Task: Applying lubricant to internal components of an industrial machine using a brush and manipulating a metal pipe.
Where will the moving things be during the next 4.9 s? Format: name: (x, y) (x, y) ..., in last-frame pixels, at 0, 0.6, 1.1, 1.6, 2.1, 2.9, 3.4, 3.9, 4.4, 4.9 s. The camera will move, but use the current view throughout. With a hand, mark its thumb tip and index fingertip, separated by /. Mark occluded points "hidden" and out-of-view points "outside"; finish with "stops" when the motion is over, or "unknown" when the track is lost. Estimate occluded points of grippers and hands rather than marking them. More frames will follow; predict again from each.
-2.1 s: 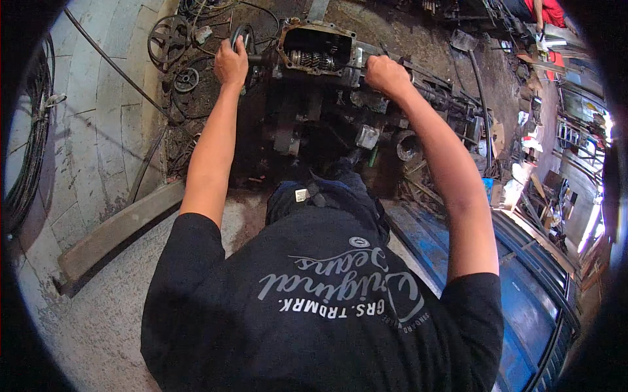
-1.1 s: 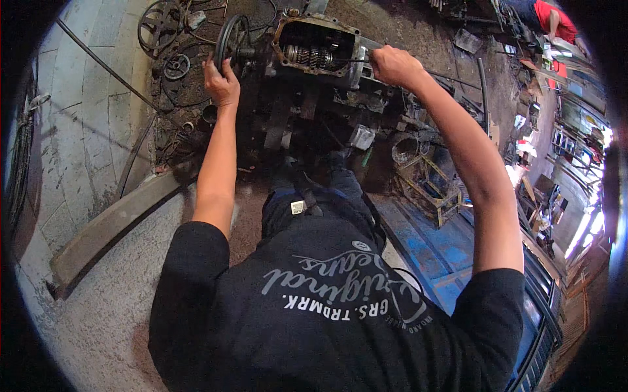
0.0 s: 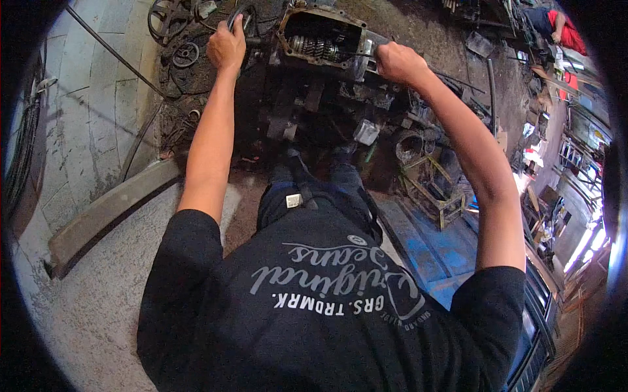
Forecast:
long thin lubricant brush: (410, 66) (409, 69) (426, 150) (444, 155) (447, 147) (451, 158) stops
green lever handle: (371, 153) (371, 153) (371, 153) (371, 153) (371, 153) (348, 142) (357, 142) (362, 136) (364, 138) (371, 143)
long shiny metal pipe: (493, 98) (493, 98) (493, 98) (493, 98) (493, 98) (493, 98) (479, 90) stops
left hand: (241, 19)/(228, 28) (244, 18)/(226, 2) (243, 13)/outside (328, 128)/(310, 113) (377, 152)/(375, 134) (356, 150)/(338, 140) (362, 147)/(351, 151) (364, 146)/(356, 144) (369, 142)/(359, 137) (372, 146)/(364, 141)
right hand: (383, 62)/(385, 58) (378, 64)/(380, 59) (421, 157)/(419, 154) (441, 159)/(439, 158) (450, 137)/(447, 140) (495, 120)/(503, 108) (481, 95)/(486, 83) (479, 92)/(487, 80) (477, 103)/(487, 91) (475, 107)/(485, 95)

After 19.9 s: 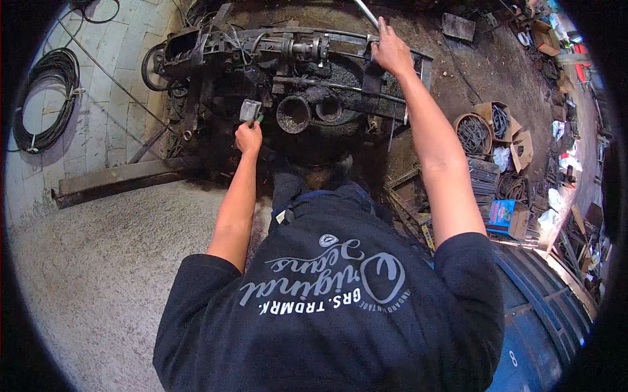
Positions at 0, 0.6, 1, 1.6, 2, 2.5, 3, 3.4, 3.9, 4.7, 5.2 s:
green lever handle: (259, 119) (260, 119) (260, 118) (260, 119) (260, 119) (261, 127) (265, 135) stops
long shiny metal pipe: (379, 26) (379, 27) (379, 26) (381, 28) (384, 28) (397, 38) (399, 40) (397, 39) (384, 31) (389, 44) (379, 49)
left hand: (256, 122)/(251, 120) (257, 121)/(251, 120) (257, 121)/(251, 120) (257, 123)/(251, 121) (258, 121)/(252, 121) (261, 139)/(255, 140) (271, 144)/(266, 146) (268, 147)/(261, 146) (239, 110)/(233, 110) (350, 1)/outside (320, 47)/(307, 43)
right hand: (376, 42)/(382, 18) (376, 41)/(384, 18) (376, 42)/(383, 18) (378, 42)/(385, 19) (380, 42)/(388, 19) (395, 49)/(404, 38) (399, 51)/(407, 41) (396, 50)/(405, 40) (395, 56)/(406, 58) (419, 106)/(423, 108) (436, 67)/(438, 60)

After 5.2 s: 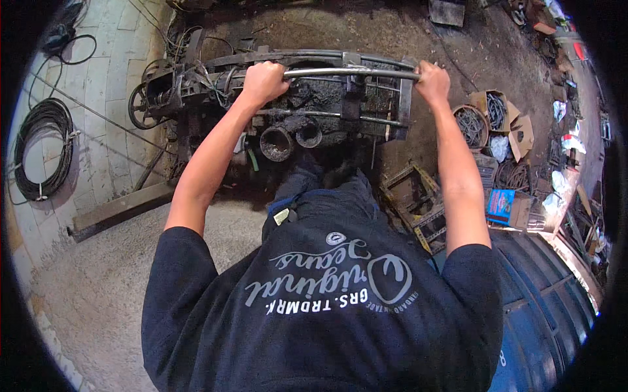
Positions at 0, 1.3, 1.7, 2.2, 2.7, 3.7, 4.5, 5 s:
long shiny metal pipe: (350, 72) (366, 75) (356, 71) stops
thin steel rod: (359, 84) (359, 84) (359, 84) (370, 84) (370, 83) (389, 103) (465, 149) (474, 145)
left hand: (288, 80)/(276, 77) (235, 84)/(230, 70) (227, 104)/(218, 90) unknown
right hand: (417, 78)/(419, 69) (372, 119)/(382, 125) (355, 76)/(375, 63) (371, 100)/(371, 89) (368, 86)/(363, 80) (409, 119)/(410, 118) (462, 152)/(460, 147) (478, 144)/(475, 144)

